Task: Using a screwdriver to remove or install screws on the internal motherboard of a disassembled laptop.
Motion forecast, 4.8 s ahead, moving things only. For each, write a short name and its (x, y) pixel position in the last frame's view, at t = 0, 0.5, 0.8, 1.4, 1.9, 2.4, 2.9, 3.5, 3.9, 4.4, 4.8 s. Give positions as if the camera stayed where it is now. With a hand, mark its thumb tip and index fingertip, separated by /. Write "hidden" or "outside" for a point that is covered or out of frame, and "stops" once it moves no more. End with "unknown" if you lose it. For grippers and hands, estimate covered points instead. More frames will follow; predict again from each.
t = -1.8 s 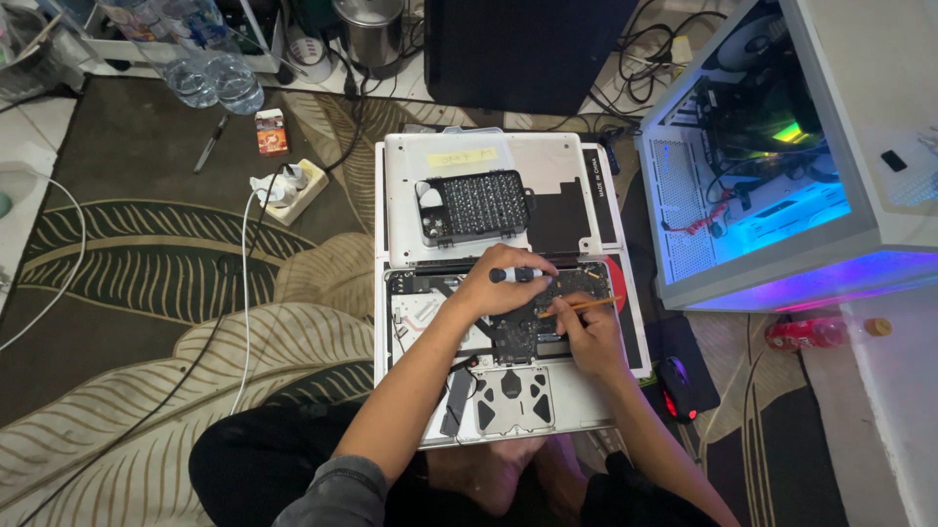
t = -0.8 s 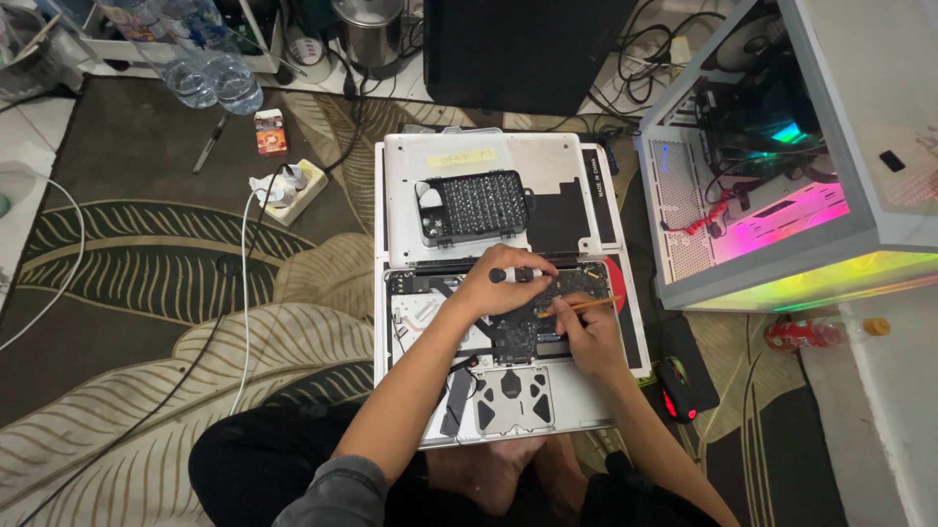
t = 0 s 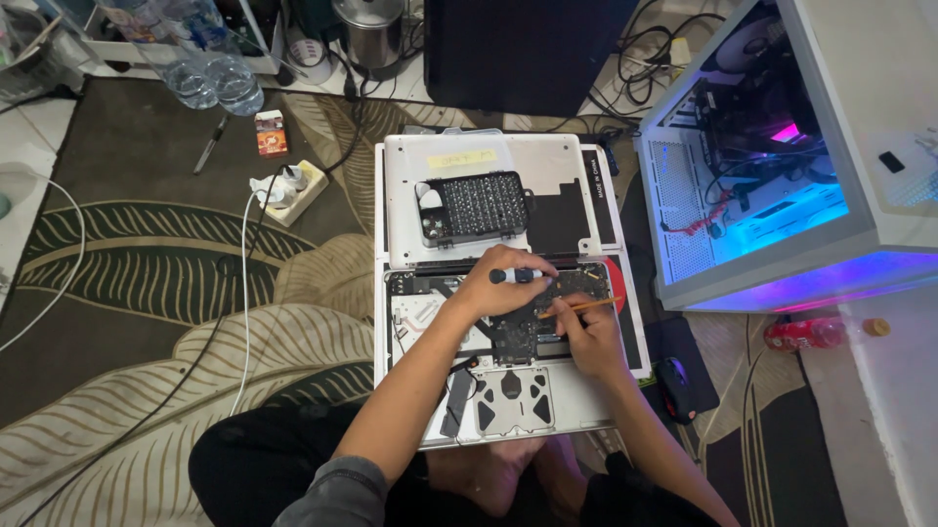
right hand: (557, 304)/(549, 320) (556, 304)/(550, 324) (556, 303)/(550, 322) (556, 304)/(549, 319) (556, 304)/(550, 320) (556, 304)/(550, 320) (555, 304)/(548, 319) (555, 306)/(548, 321) (556, 305)/(554, 332) (573, 296)/(573, 328) (576, 293)/(571, 321)

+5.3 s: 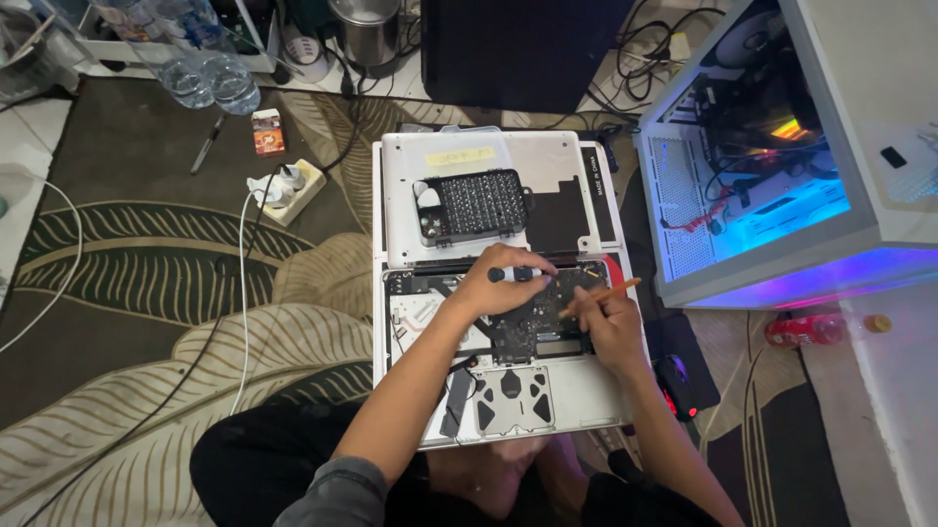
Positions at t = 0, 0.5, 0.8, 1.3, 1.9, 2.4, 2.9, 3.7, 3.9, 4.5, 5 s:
small orange-handled brush: (599, 297) (600, 297) (599, 296) (599, 297) (603, 294) (603, 294) (603, 294) (603, 294) (603, 295) (624, 305) (639, 305)
right hand: (578, 289)/(574, 323) (578, 290)/(575, 323) (579, 291)/(572, 320) (578, 291)/(573, 320) (581, 288)/(572, 308) (582, 291)/(573, 308) (581, 289)/(572, 308) (580, 288)/(572, 309) (580, 289)/(571, 308) (606, 296)/(595, 312) (620, 290)/(605, 310)

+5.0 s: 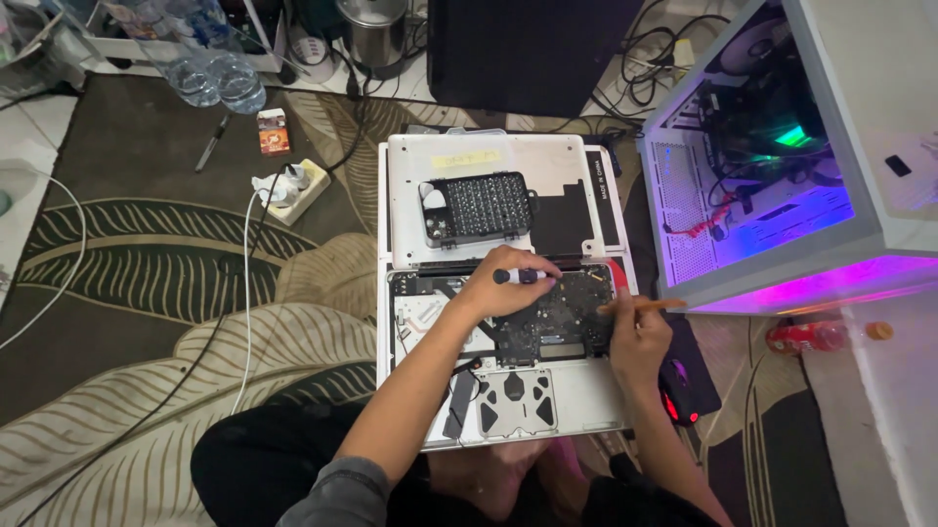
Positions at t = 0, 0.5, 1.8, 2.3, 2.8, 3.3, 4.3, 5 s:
right hand: (622, 291)/(607, 311) (636, 292)/(614, 319) (632, 301)/(614, 328) (624, 301)/(610, 331) (621, 303)/(609, 329) (617, 304)/(606, 329) (624, 299)/(612, 326) (626, 296)/(611, 314)

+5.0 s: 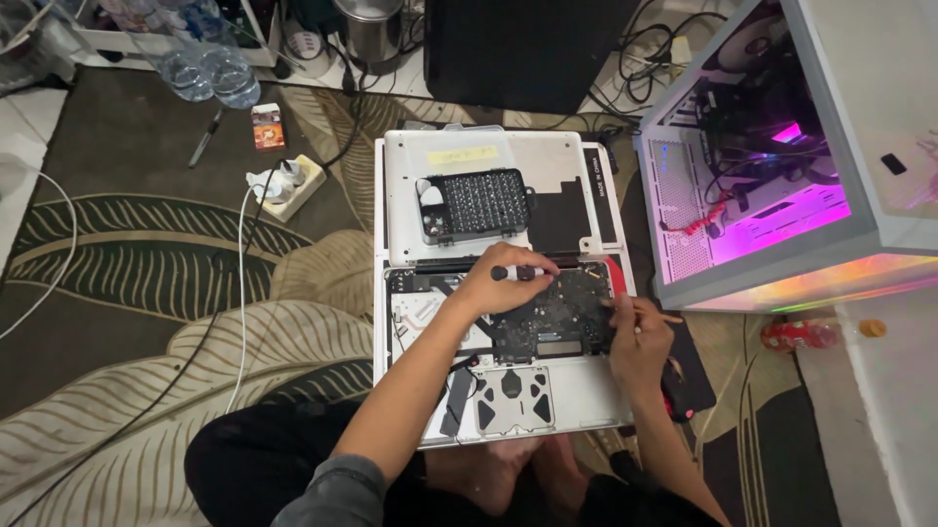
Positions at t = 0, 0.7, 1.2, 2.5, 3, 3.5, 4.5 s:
small orange-handled brush: (642, 310) (649, 312) (646, 310) (631, 275) (643, 312) (633, 286) (624, 303)
right hand: (625, 294)/(610, 311) (631, 297)/(615, 315) (630, 297)/(613, 315) (622, 262)/(606, 281) (627, 301)/(616, 326) (615, 274)/(604, 295) (606, 291)/(598, 316)

